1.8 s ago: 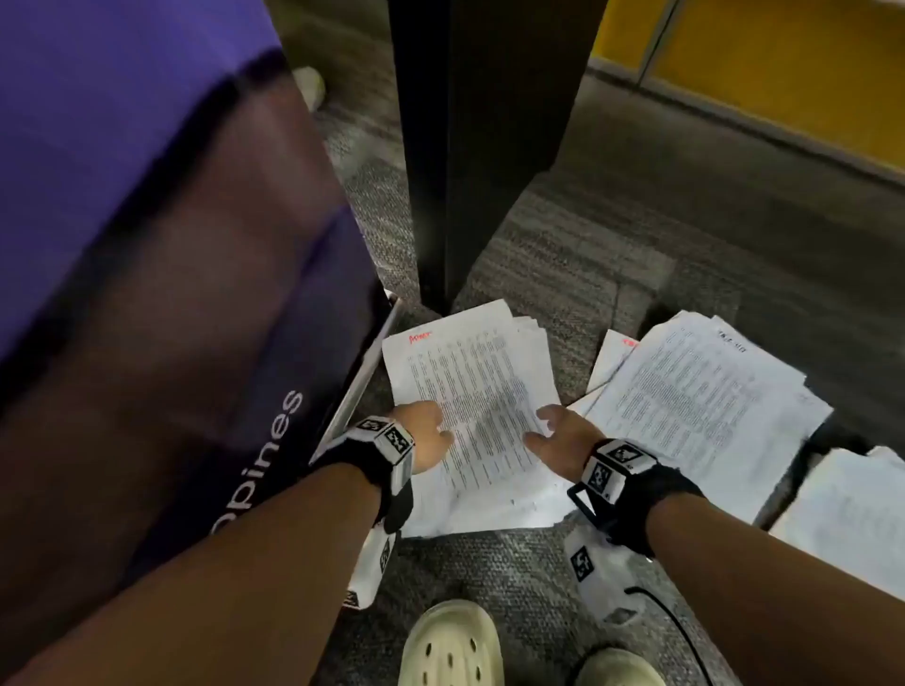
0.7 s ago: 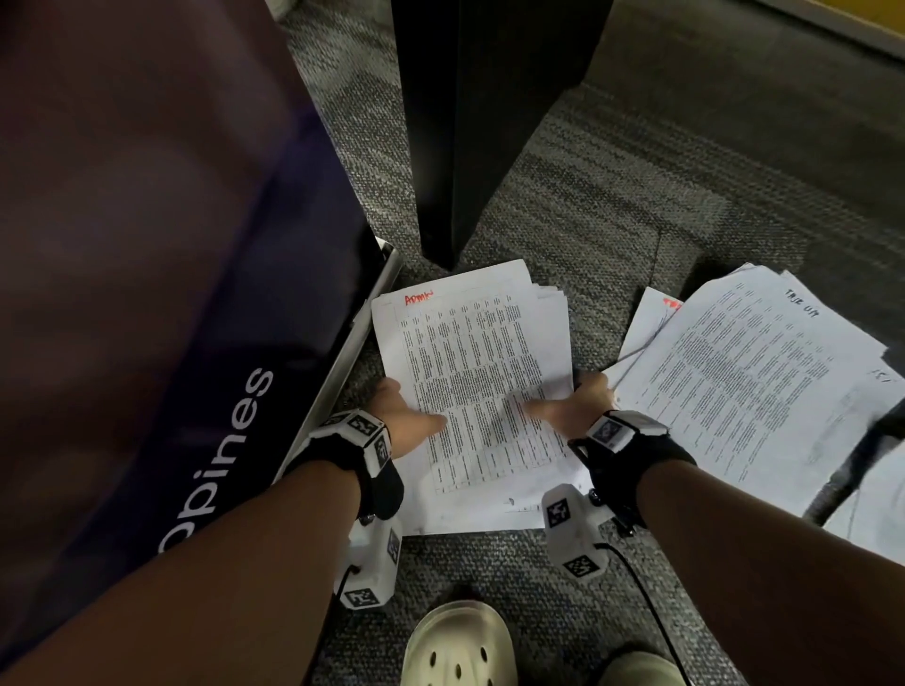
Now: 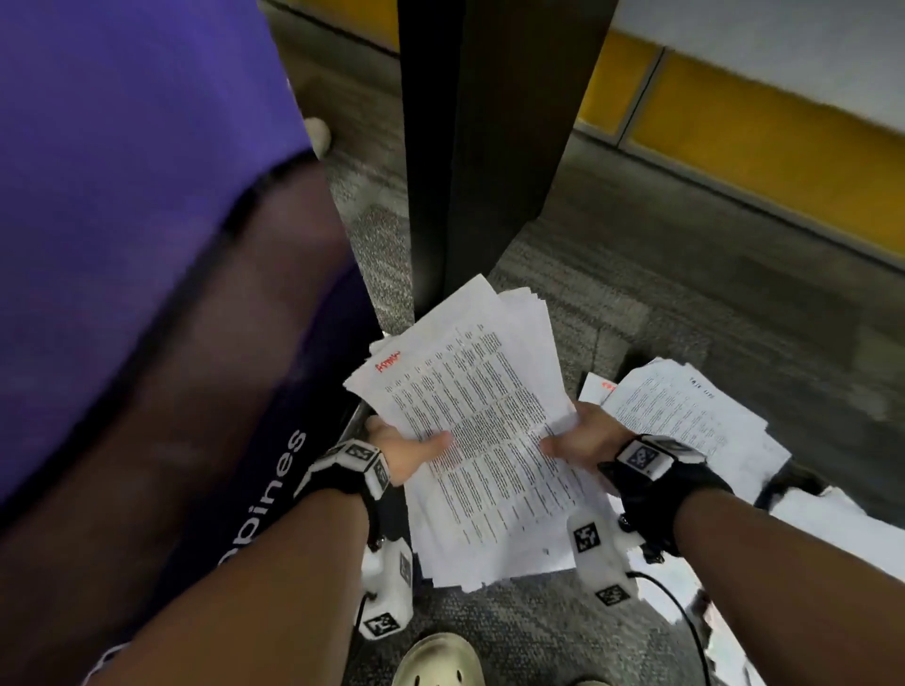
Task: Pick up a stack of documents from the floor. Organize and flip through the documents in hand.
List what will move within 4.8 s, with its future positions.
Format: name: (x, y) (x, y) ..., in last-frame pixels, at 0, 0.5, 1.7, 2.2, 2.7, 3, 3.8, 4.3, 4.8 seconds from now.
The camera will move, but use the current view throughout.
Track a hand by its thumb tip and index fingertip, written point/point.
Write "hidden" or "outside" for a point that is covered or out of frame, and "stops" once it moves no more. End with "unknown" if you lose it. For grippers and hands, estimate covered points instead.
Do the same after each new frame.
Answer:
stack of printed documents marked ADMIN: (478, 436) (631, 432) hidden hidden hidden hidden hidden hidden hidden
left hand: (455, 427)/(391, 427) (649, 443)/(408, 464) unknown
right hand: (544, 445)/(542, 418) (889, 475)/(805, 360) unknown

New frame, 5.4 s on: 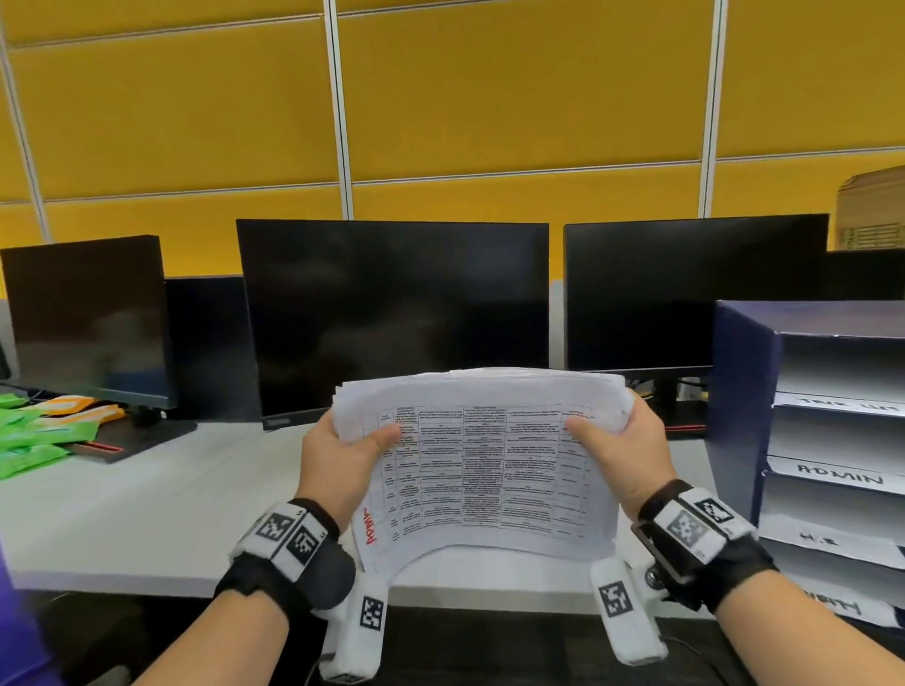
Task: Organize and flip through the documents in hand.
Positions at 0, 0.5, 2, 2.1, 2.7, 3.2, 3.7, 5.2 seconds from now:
stack of printed documents marked ADMIN: (484, 467) (488, 468) (493, 396) (477, 404) (487, 409) (502, 434) (504, 436) (494, 444)
left hand: (397, 426)/(386, 405) (402, 431)/(393, 410) (376, 343)/(365, 337) (394, 341)/(399, 340) (420, 351)/(417, 361) (447, 420)/(439, 389) (449, 437)/(439, 417) (406, 398)/(412, 385)
right hand: (568, 418)/(583, 390) (573, 424)/(589, 396) (548, 381)/(551, 358) (540, 389)/(544, 369) (537, 397)/(533, 391) (539, 427)/(533, 398) (540, 451)/(550, 411) (528, 478)/(538, 439)

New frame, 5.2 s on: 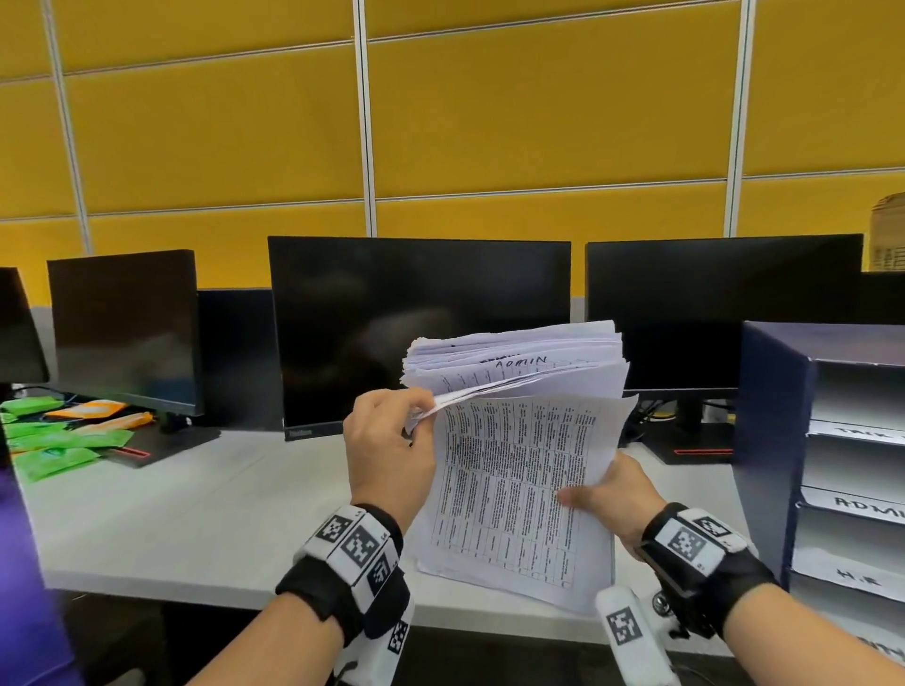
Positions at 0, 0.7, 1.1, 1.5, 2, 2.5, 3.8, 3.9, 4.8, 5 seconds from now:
stack of printed documents marked ADMIN: (515, 464) (510, 477) (499, 474) (540, 417) (520, 434) (537, 446) (539, 453) (541, 453) (531, 458) (524, 456)
left hand: (428, 415)/(434, 403) (445, 424)/(444, 415) (406, 421)/(402, 413) (310, 416)/(318, 423) (445, 401)/(447, 382) (448, 393)/(431, 388) (452, 372)/(435, 355) (445, 370)/(426, 352) (325, 380)/(322, 387) (324, 381)/(322, 390)
right hand: (549, 500)/(559, 460) (569, 449)/(556, 437) (591, 440)/(578, 431) (629, 397)/(615, 388) (600, 413)/(586, 414) (610, 433)/(601, 438) (607, 440)/(596, 438) (608, 439)/(599, 442) (600, 435)/(593, 441) (593, 438)/(586, 438)

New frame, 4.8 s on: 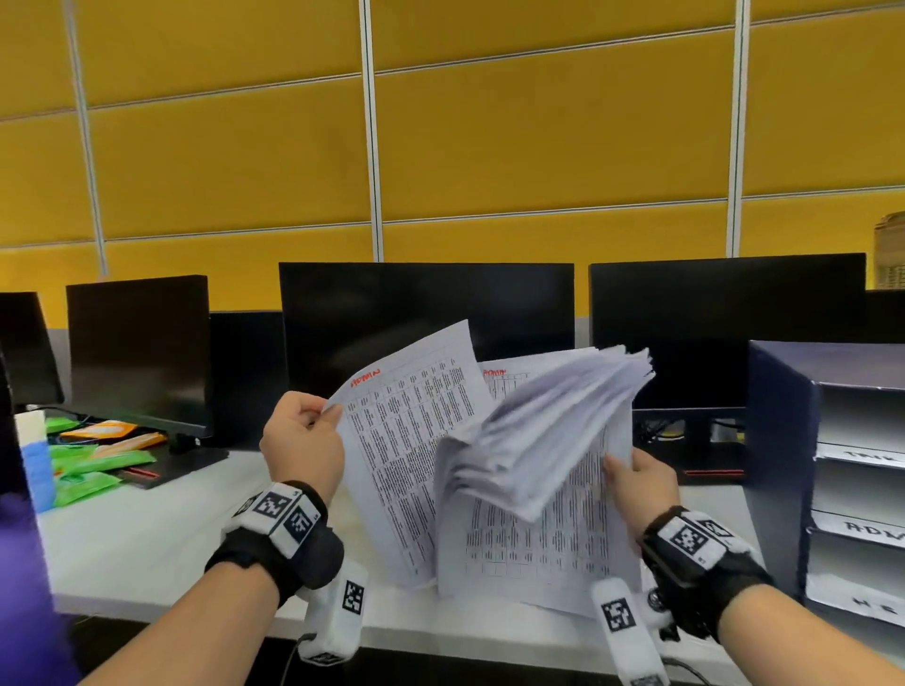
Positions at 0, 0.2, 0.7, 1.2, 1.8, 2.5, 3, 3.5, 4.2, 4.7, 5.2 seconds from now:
stack of printed documents marked ADMIN: (537, 481) (530, 478) (538, 503) (537, 505) (540, 510) (531, 517) (522, 506) (530, 488) (558, 482) (557, 480) (551, 469)
single printed sheet with red heading: (417, 446) (406, 447) (408, 450) (375, 427) (363, 425) (404, 460) hidden hidden hidden hidden hidden
left hand: (333, 404)/(330, 411) (332, 404)/(330, 414) (330, 405)/(330, 412) (280, 366)/(278, 373) (259, 351)/(255, 356) (329, 373)/(322, 381) (406, 395)/(421, 401) (485, 469)/(476, 438) (499, 445)/(483, 407) (496, 433)/(491, 399) (488, 400)/(487, 398)
right hand: (606, 457)/(600, 463) (600, 461)/(592, 460) (605, 477)/(595, 475) (608, 483)/(596, 479) (614, 488)/(599, 481) (594, 483)/(584, 486) (592, 476)/(578, 469) (606, 476)/(591, 467) (631, 469)/(615, 451) (628, 467)/(612, 450) (618, 456)/(616, 423)

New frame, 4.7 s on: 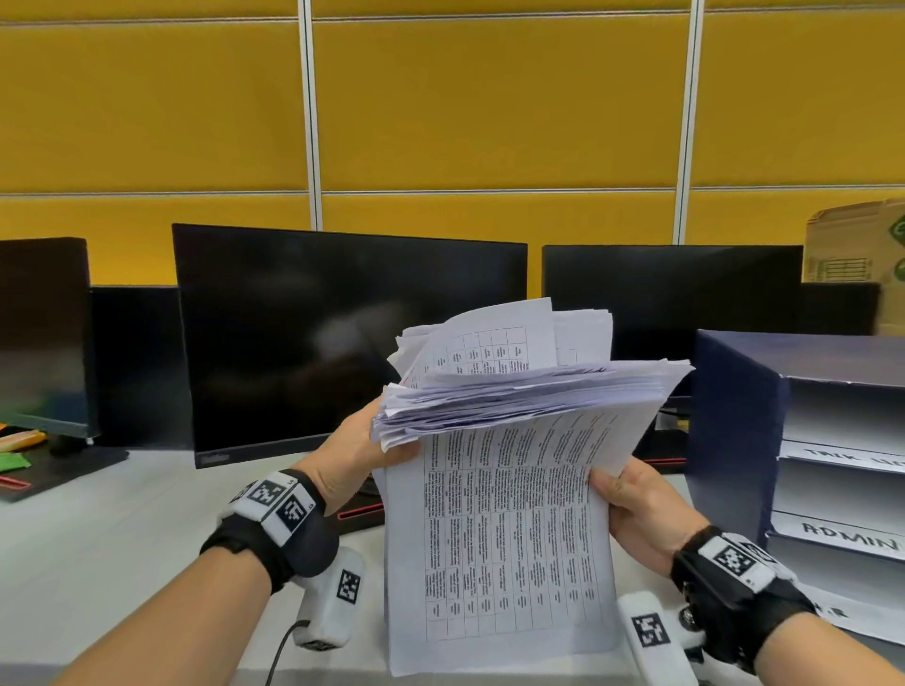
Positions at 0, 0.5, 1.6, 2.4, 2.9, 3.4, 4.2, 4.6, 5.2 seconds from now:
stack of printed documents marked ADMIN: (505, 485) (498, 472) (482, 474) (453, 435) (409, 417) (428, 465) (461, 421) (455, 472) (463, 492)
left hand: (434, 436)/(432, 392) (427, 394)/(426, 392) (436, 416)/(411, 380) (376, 371)/(369, 370) (329, 373)/(320, 372) (355, 386)/(354, 372) (395, 346)/(357, 335) (400, 417)/(375, 381) (376, 492)/(390, 476)
right hand: (582, 469)/(564, 447) (572, 454)/(570, 419) (541, 464)/(536, 429) (507, 452)/(551, 373) (492, 504)/(495, 477) (519, 452)/(520, 424) (513, 413)/(522, 374) (515, 462)/(512, 433) (526, 459)/(524, 438)

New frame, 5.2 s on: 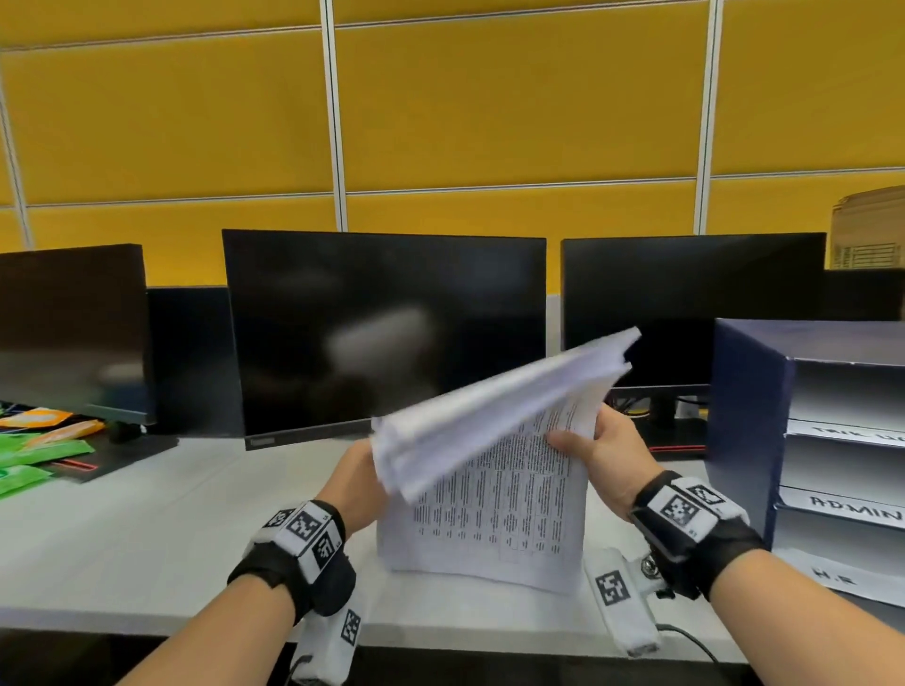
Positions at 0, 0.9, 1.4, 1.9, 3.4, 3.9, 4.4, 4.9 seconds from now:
stack of printed documents marked ADMIN: (489, 470) (492, 428) (513, 431) (499, 458) (462, 435) (464, 452) (450, 465) (481, 428)
left hand: (409, 469)/(422, 455) (439, 480)/(436, 463) (427, 473)/(417, 463) (409, 405)/(415, 399) (408, 397)/(406, 394) (410, 377)/(392, 373) (393, 404)/(384, 386) (415, 515)/(417, 484)
right hand: (547, 439)/(545, 420) (554, 422)/(552, 394) (568, 430)/(571, 404) (560, 432)/(555, 406) (514, 493)/(525, 494) (508, 385)/(518, 351) (498, 426)/(496, 399) (541, 382)/(540, 359)

